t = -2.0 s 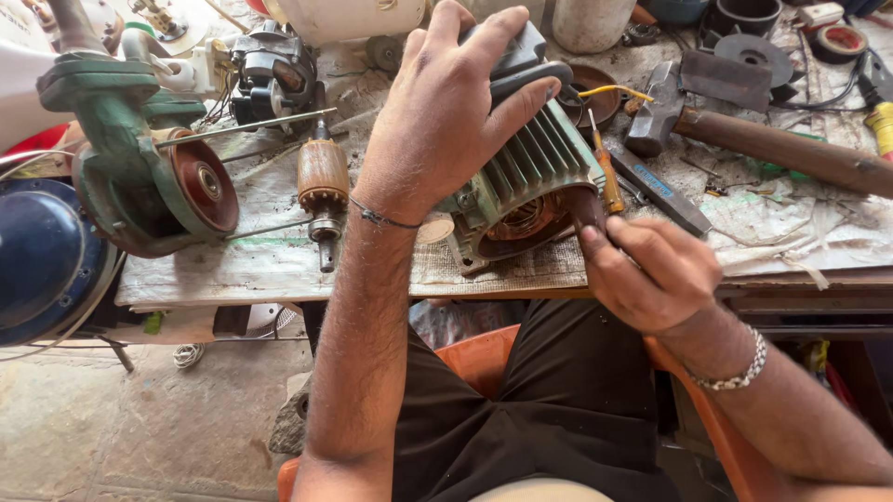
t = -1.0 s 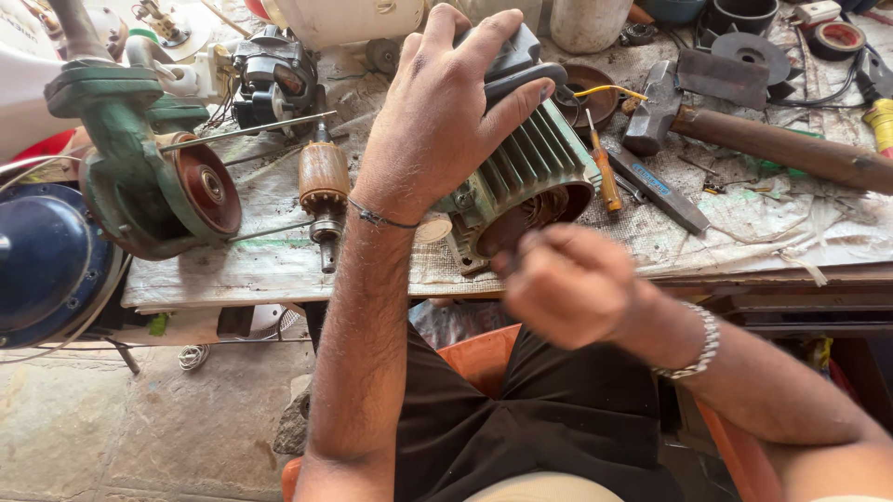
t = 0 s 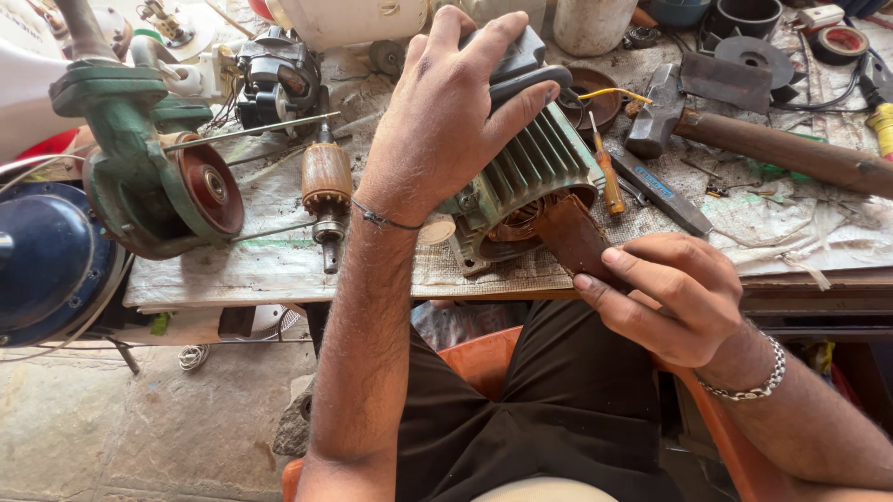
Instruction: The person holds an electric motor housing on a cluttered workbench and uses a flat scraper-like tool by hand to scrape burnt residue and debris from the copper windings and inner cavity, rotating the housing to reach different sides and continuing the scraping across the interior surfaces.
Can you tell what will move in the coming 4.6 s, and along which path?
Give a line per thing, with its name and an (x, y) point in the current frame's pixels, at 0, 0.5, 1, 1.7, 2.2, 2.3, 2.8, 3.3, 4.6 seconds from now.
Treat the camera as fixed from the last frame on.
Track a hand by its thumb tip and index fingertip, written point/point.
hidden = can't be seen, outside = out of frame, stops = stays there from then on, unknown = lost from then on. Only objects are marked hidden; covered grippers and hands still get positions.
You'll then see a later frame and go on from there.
folded brown sandpaper strip: (578, 244) (792, 130) (628, 221) (567, 232) (585, 237) (596, 227) (540, 225) (505, 264) (507, 261)
right hand: (595, 283)/(586, 282) (809, 145)/(820, 151) (623, 217)/(636, 209) (575, 240)/(590, 213) (571, 249)/(588, 233) (601, 234)/(592, 223) (551, 229)/(540, 218) (504, 256)/(494, 249) (504, 264)/(501, 243)

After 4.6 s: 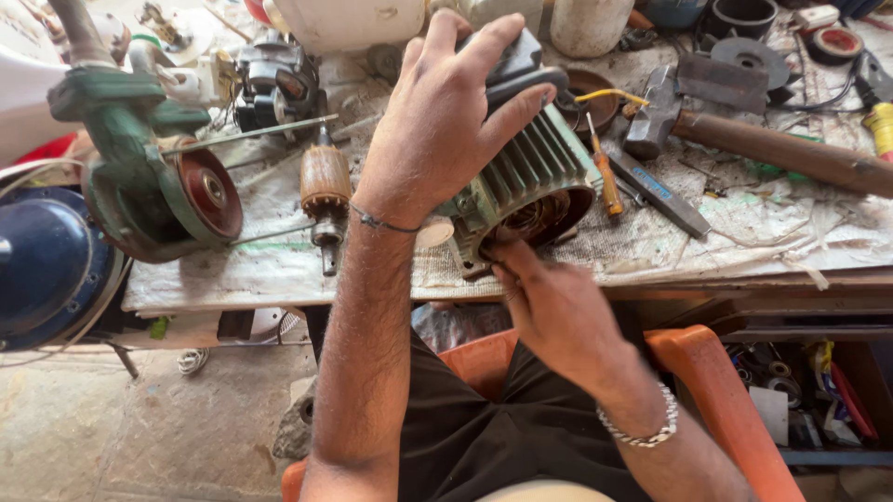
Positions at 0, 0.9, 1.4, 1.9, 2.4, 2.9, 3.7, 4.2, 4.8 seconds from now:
folded brown sandpaper strip: (502, 265) (539, 260) (579, 231) (532, 255) (507, 251) (502, 248) (505, 250) (497, 249) (531, 263)
left hand: (545, 96)/(508, 14) (550, 94)/(512, 15) (549, 92)/(513, 15) (548, 85)/(513, 8) (548, 85)/(513, 11) (546, 86)/(511, 3) (550, 84)/(509, 0) (541, 83)/(507, 2) (550, 82)/outside
right hand: (499, 268)/(497, 247) (551, 272)/(553, 243) (570, 253)/(593, 209) (546, 280)/(532, 248) (526, 285)/(512, 249) (502, 255)/(504, 246) (498, 249)/(503, 245) (487, 255)/(496, 252) (516, 275)/(516, 240)

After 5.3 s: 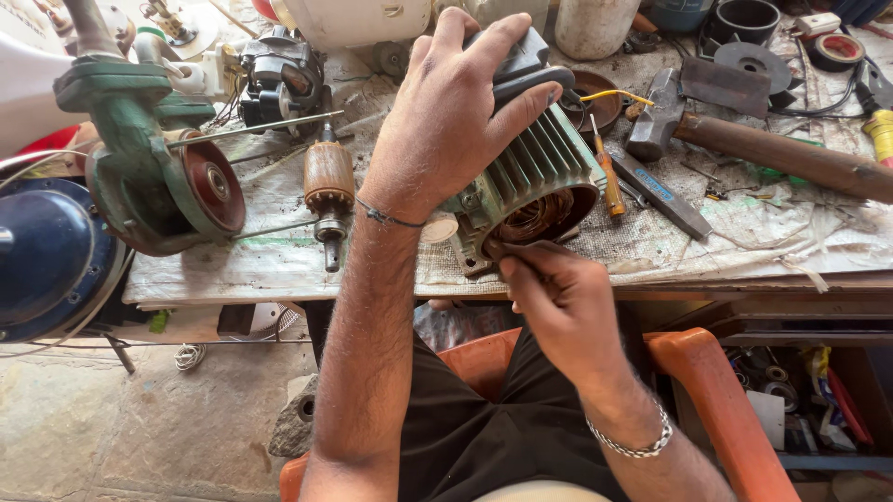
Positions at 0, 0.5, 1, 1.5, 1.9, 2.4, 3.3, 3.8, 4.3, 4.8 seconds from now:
folded brown sandpaper strip: (527, 255) (510, 249) (511, 245) (509, 255) (504, 248) (506, 246) (590, 219) (601, 224) (607, 227) (523, 226)
right hand: (509, 267)/(500, 254) (510, 251)/(489, 241) (516, 242)/(492, 237) (516, 262)/(503, 262) (523, 250)/(508, 246) (532, 248)/(526, 250) (589, 240)/(599, 210) (589, 253)/(607, 230) (605, 228)/(631, 242) (510, 250)/(520, 252)

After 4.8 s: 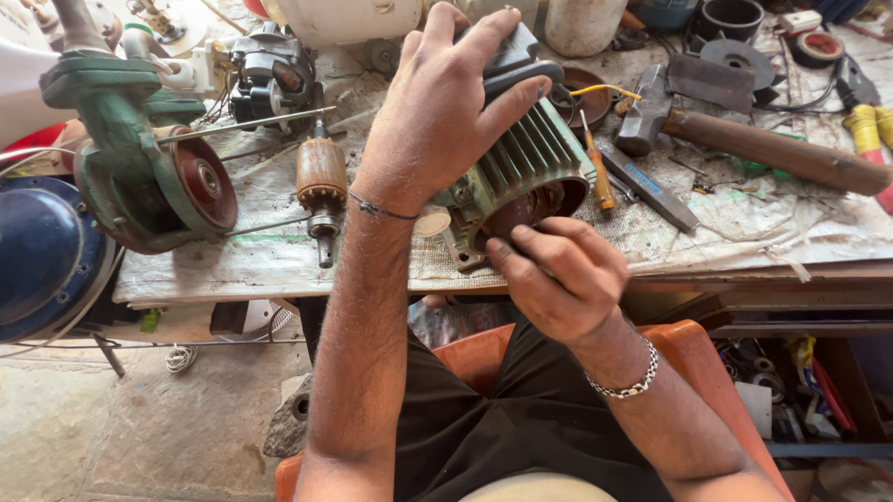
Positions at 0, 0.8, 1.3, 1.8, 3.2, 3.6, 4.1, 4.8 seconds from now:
folded brown sandpaper strip: (513, 223) (519, 223) (579, 215) (583, 209) (523, 271) (578, 246) (513, 265) (534, 259)
right hand: (501, 246)/(511, 248) (518, 239)/(525, 242) (587, 225)/(596, 236) (586, 216)/(595, 224) (543, 251)/(555, 264) (543, 234)/(550, 241) (528, 245)/(536, 249) (513, 269)/(516, 243)

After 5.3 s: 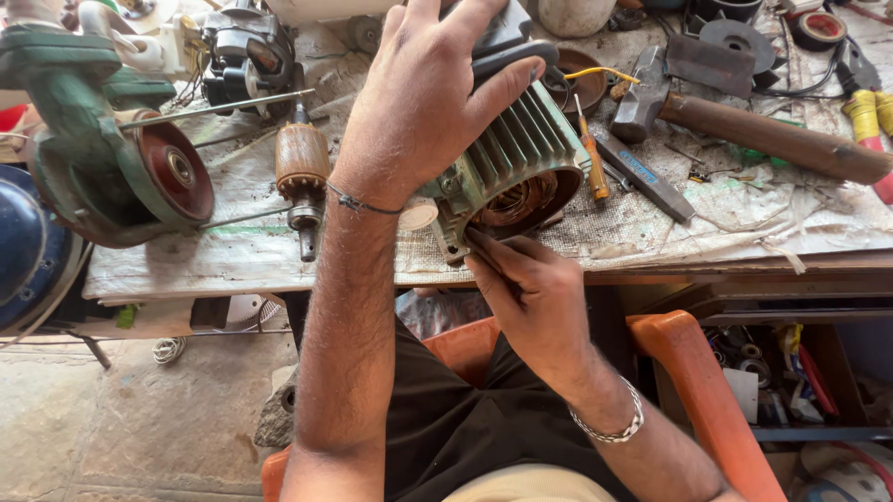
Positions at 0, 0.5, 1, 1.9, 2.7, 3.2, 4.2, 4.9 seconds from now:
folded brown sandpaper strip: (493, 259) (494, 260) (505, 245) (491, 247) (485, 244) (509, 249) (564, 221) (505, 269)
right hand: (475, 263)/(476, 237) (477, 259)/(480, 237) (480, 251)/(474, 228) (485, 253)/(481, 229) (482, 259)/(487, 252) (519, 268)/(508, 257) (585, 224)/(586, 210) (499, 281)/(510, 256)

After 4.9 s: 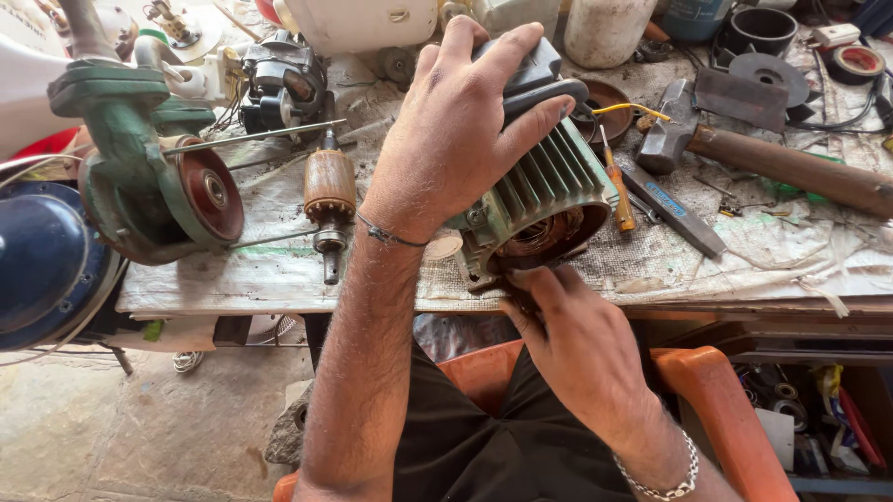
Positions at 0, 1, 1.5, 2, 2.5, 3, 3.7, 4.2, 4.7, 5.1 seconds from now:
folded brown sandpaper strip: (522, 293) (596, 253) (569, 275) (585, 274) (597, 242) (615, 236) (529, 244) (619, 244) (600, 225) (611, 224)
right hand: (516, 305)/(528, 281) (569, 274)/(576, 257) (550, 289)/(549, 267) (560, 281)/(565, 263) (582, 247)/(610, 235) (596, 230)/(610, 233) (530, 255)/(537, 265) (609, 237)/(613, 241) (594, 243)/(589, 248) (606, 228)/(604, 237)

